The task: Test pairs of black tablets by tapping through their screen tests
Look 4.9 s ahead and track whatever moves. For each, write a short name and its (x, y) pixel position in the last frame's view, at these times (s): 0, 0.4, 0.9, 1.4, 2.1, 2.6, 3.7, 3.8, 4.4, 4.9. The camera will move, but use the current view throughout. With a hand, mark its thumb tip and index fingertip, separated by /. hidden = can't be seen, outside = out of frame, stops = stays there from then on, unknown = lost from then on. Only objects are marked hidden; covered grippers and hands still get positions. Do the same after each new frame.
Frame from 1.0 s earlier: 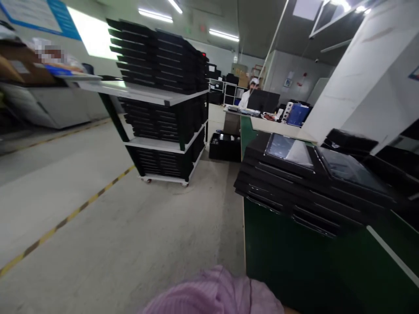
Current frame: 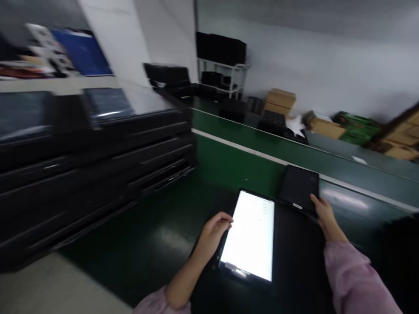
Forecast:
black tablet with white label: (300, 190) (291, 182) stops
left hand: (232, 222)/(232, 224) (231, 221)/(226, 226) (231, 216)/(230, 221) (228, 219)/(235, 222) (224, 213)/(215, 225) (226, 214)/(210, 228) stops
right hand: (306, 186)/(306, 186) (300, 184)/(299, 184) (304, 187)/(307, 186) (277, 283)/(265, 281) (271, 260)/(260, 255) (279, 267)/(269, 272) (258, 273)/(249, 266) (257, 273)/(248, 266) (278, 258)/(268, 250) (288, 247)/(280, 244)

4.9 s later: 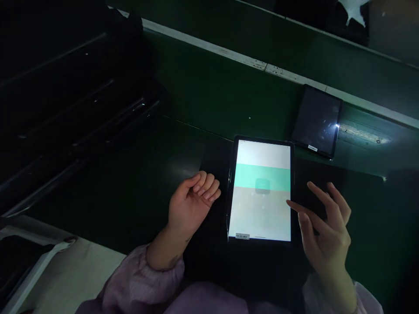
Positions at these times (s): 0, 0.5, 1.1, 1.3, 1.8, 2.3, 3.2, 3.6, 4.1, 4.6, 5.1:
right hand: (298, 210)/(288, 205) (295, 204)/(288, 195) (284, 198)/(276, 187) (283, 192)/(276, 181) (290, 191)/(282, 181) (255, 204)/(244, 195) (298, 206)/(288, 200) (298, 205)/(288, 199) (297, 205)/(287, 200) (275, 208)/(266, 199) (294, 193)/(284, 184)

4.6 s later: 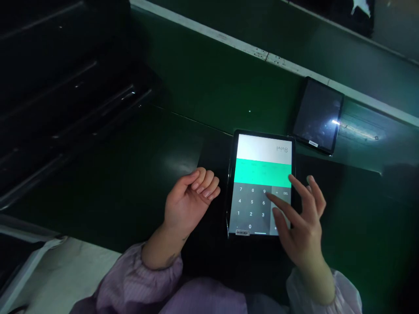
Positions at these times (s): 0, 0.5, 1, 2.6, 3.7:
left hand: (210, 175)/(192, 191) (210, 175)/(190, 193) (209, 175)/(192, 191) (213, 183)/(210, 175) (212, 182)/(212, 177)
right hand: (275, 205)/(267, 196) (295, 189)/(285, 181) (289, 186)/(281, 177) (356, 213)/(353, 197) (279, 171)/(274, 155)

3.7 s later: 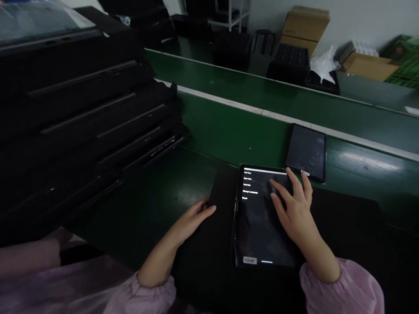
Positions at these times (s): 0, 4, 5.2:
right hand: (273, 194)/(269, 182) (292, 253)/(289, 249) (405, 310)/(390, 280)

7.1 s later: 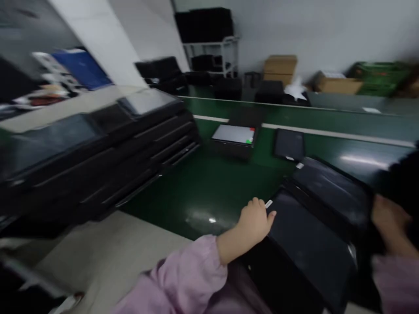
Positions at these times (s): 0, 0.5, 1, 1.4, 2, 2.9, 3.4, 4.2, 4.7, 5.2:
black tablet with protective film: (333, 192) (331, 194) (325, 194) (282, 214) (257, 186) stops
black tablet with protective film: (309, 242) (316, 260) (337, 269) (358, 291) (310, 193) stops
black foam mat: (314, 229) (311, 247) (330, 256) (316, 259) (284, 193) stops
left hand: (274, 212)/(263, 210) (299, 176)/(295, 175) (311, 171)/(299, 162) (255, 195)/(244, 180) (273, 179)/(269, 165) (275, 180)/(274, 169) (226, 167)/(221, 162) (238, 178)/(238, 171) (277, 177)/(268, 160) (276, 169)/(273, 161)

